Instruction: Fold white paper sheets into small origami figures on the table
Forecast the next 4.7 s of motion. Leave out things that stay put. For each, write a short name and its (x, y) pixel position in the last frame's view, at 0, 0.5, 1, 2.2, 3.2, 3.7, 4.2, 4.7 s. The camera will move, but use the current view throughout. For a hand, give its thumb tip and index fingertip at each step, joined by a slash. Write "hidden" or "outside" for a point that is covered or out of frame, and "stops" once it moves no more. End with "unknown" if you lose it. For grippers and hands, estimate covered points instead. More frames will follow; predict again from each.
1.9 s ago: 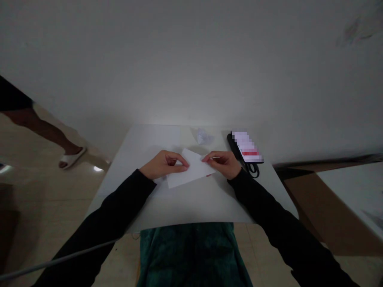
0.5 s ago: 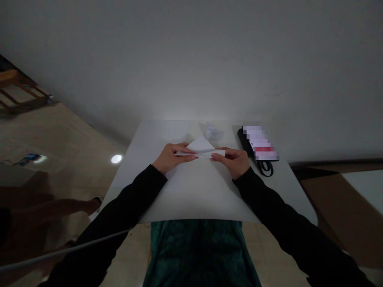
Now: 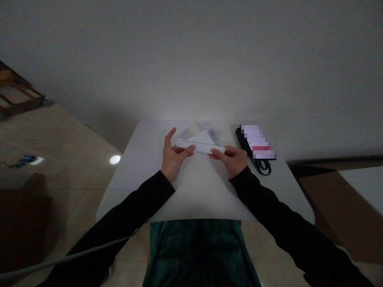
white origami paper sheet: (202, 143) (199, 143) (201, 142) (198, 142) (203, 151) (199, 152) (200, 143) (196, 143)
left hand: (196, 148)/(183, 132) (205, 150)/(202, 148) (199, 145)/(198, 147) (203, 148)/(202, 151) (198, 154)/(193, 151) (192, 149)/(191, 149) (200, 159)/(206, 145) (208, 153)/(206, 145)
right hand: (211, 150)/(215, 152) (208, 152)/(216, 141) (209, 155)/(213, 146) (219, 146)/(222, 145) (220, 157)/(215, 148) (213, 160)/(212, 157) (213, 154)/(216, 152) (211, 153)/(224, 146)

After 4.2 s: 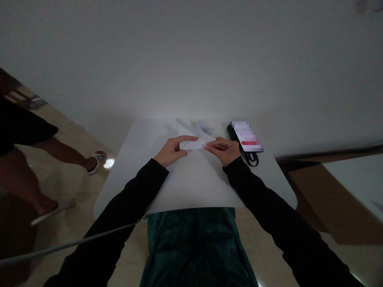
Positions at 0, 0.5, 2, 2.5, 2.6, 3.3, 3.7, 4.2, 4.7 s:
white origami paper sheet: (193, 138) (190, 139) (192, 135) (199, 132) (199, 132) (199, 134) (199, 133) stops
left hand: (193, 153)/(198, 140) (201, 148)/(199, 141) (189, 141)/(186, 142) (183, 135)/(184, 139) (184, 136)/(186, 140) (182, 137)/(177, 137) (183, 134)/(178, 135) (184, 136)/(181, 133) (184, 135)/(182, 136)
right hand: (206, 148)/(208, 147) (203, 147)/(216, 140) (208, 146)/(209, 144) (217, 137)/(216, 137) stops

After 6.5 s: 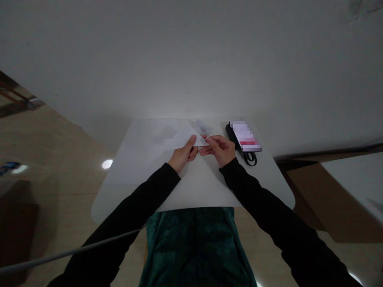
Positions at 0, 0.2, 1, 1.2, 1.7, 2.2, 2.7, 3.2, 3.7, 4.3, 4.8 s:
white origami paper sheet: (188, 136) (189, 138) (189, 139) (196, 134) (201, 133) (202, 135) (201, 135) (200, 137) (199, 137) (199, 136) (193, 142)
left hand: (195, 136)/(195, 155) (196, 138)/(191, 159) (198, 139)/(197, 157) (191, 133)/(191, 141) (188, 132)/(186, 128) (192, 140)/(191, 135) (188, 135)/(187, 134) (190, 137)/(190, 143) (189, 138)/(190, 141) (190, 138)/(179, 116) (199, 148)/(196, 134)
right hand: (208, 141)/(208, 142) (209, 140)/(206, 141) (203, 147)/(203, 151) (209, 141)/(209, 147) (213, 138)/(215, 143) (214, 139)/(218, 143) (212, 138)/(210, 144) (210, 139)/(208, 145) (211, 140)/(206, 142) (206, 143)/(205, 144) (198, 148)/(197, 153)

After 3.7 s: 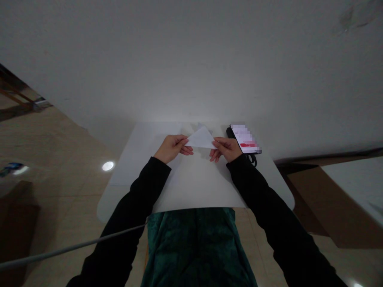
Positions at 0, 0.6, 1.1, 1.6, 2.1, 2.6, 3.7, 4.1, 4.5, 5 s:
white origami paper sheet: (202, 139) (201, 138) (196, 143) (201, 146) (203, 149) (204, 149) (198, 152) (198, 154) stops
left hand: (192, 140)/(192, 142) (193, 139)/(183, 119) (201, 149)/(198, 135) (207, 154)/(206, 134) (203, 153)/(208, 136) (200, 146)/(203, 138) (198, 140)/(195, 138) (197, 140)/(196, 140) (196, 141)/(196, 142) (197, 141)/(196, 144)
right hand: (213, 141)/(208, 144) (208, 144)/(207, 146) (201, 149)/(199, 154) (205, 149)/(206, 143) (205, 150)/(206, 141) (212, 147)/(209, 144) (203, 152)/(202, 150) (203, 153)/(203, 151) (203, 153)/(202, 152) (204, 151)/(203, 146)

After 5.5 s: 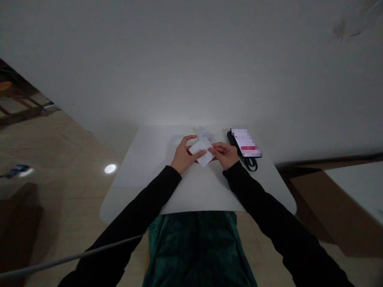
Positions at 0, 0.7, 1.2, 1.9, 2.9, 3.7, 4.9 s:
white origami paper sheet: (203, 151) (202, 151) (201, 159) (202, 160) (200, 146) (206, 145) (203, 147)
left hand: (206, 152)/(197, 138) (196, 145)/(197, 150) (202, 151)/(203, 153) (202, 151)/(202, 154) (194, 142)/(194, 145) (198, 146)/(203, 139) (201, 150)/(204, 144)
right hand: (208, 149)/(210, 148) (210, 148)/(212, 152) (205, 152)/(204, 152) (204, 151)/(205, 151) (202, 152)/(202, 154) (212, 150)/(210, 133) (212, 158)/(209, 146)

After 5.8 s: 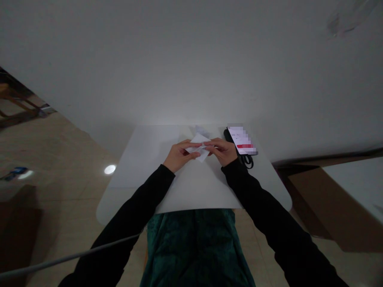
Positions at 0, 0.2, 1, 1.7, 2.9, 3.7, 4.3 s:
left hand: (201, 156)/(203, 145) (197, 148)/(199, 145) (194, 144)/(192, 144) (196, 149)/(190, 142) (198, 146)/(199, 145) (196, 143)/(196, 139) (198, 147)/(196, 136)
right hand: (206, 148)/(204, 145) (206, 152)/(204, 143) (207, 144)/(210, 143) (204, 148)/(210, 151) (207, 145)/(215, 145) (211, 142)/(219, 143) (208, 145)/(216, 145)

